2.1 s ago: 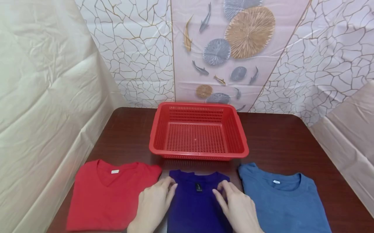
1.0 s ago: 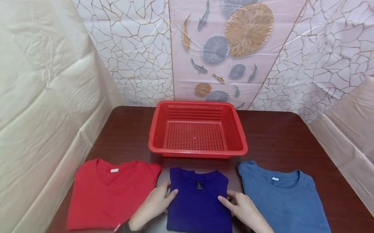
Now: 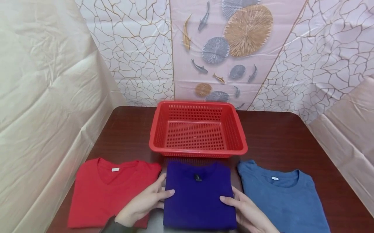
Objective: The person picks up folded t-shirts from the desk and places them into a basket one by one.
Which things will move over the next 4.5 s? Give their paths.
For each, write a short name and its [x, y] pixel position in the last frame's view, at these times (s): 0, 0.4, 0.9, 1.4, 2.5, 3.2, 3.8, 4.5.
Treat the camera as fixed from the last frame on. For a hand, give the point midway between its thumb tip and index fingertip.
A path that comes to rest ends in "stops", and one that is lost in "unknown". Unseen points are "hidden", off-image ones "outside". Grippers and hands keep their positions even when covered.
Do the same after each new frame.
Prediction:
folded dark purple t-shirt: [199, 195] [201, 175] [200, 135] [197, 125] [195, 136] stops
left hand: [177, 180] [175, 160] [178, 125] [180, 118] [185, 131] [187, 139] [181, 137] [147, 169]
right hand: [223, 187] [227, 169] [225, 131] [216, 123] [212, 136] [211, 143] [205, 147] [175, 177]

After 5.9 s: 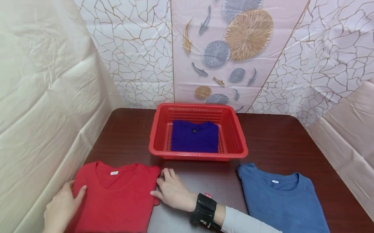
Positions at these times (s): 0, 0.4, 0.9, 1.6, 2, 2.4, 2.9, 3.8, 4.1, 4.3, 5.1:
folded red t-shirt: [113, 198] [113, 198] [109, 198] [111, 201] [113, 199] [122, 195] [141, 178] [175, 152] [183, 145] [187, 140] [197, 132]
left hand: [84, 184] [85, 187] [92, 183] [89, 186] [90, 182] [97, 174] [113, 158] [149, 136] [158, 129] [162, 125] [175, 120]
right hand: [159, 187] [154, 188] [147, 184] [151, 187] [155, 187] [166, 181] [183, 166] [212, 142] [217, 136] [221, 132] [227, 123]

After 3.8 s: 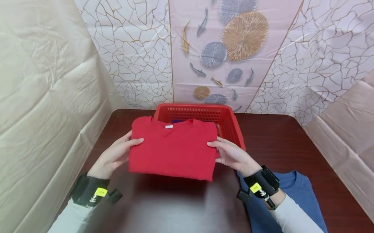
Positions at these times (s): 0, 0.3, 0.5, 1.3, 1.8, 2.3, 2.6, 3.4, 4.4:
folded red t-shirt: [173, 149] [181, 142] [185, 138] [195, 131] [195, 135] stops
left hand: [148, 134] [157, 128] [162, 124] [174, 120] [176, 124] [177, 122] [188, 141] [205, 136] [243, 182]
right hand: [210, 140] [215, 134] [219, 131] [225, 122] [223, 126] [218, 132] [213, 143] [220, 143] [297, 187]

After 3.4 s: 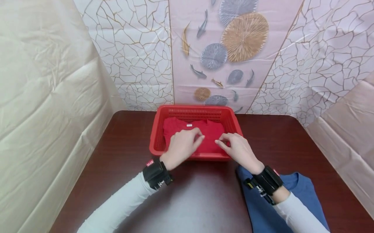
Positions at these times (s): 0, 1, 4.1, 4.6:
folded steel blue t-shirt: [272, 210] [272, 210] [263, 164] hidden
left hand: [206, 138] [244, 184] [236, 141] unknown
right hand: [220, 144] [299, 188] [282, 149] unknown

